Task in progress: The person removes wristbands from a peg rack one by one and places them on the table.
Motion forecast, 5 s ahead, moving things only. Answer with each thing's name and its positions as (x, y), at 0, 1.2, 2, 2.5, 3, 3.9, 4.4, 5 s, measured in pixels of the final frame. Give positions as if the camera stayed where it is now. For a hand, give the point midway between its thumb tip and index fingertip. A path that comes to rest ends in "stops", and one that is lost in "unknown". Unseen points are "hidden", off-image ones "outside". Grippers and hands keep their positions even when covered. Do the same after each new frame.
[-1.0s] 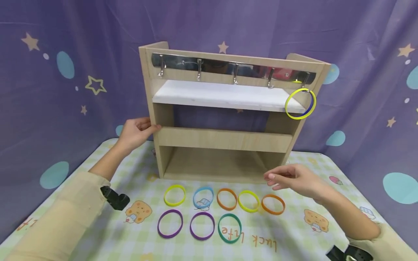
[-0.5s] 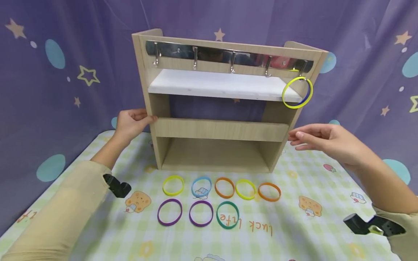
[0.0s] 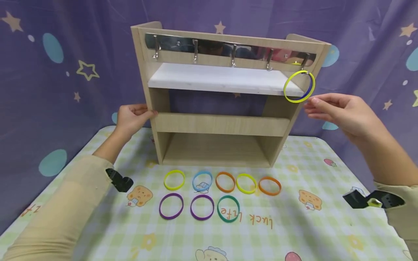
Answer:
yellow wristband: (299, 86) (296, 86) (282, 114) (261, 152) (254, 196) (250, 210) stops
right hand: (305, 104) (304, 86) (290, 112) (269, 149) (254, 189) (261, 177) (266, 155) (284, 115)

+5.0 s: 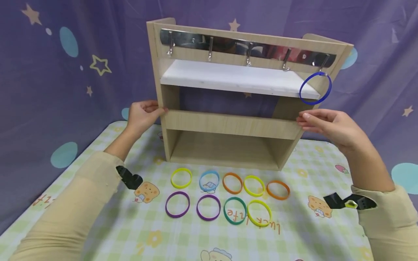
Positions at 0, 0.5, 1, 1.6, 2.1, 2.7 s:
dark blue wristband: (315, 88) (315, 86) (314, 87) (310, 85) (316, 91) (304, 134)
right hand: (298, 117) (315, 104) (318, 92) (318, 88) (324, 93) (313, 132)

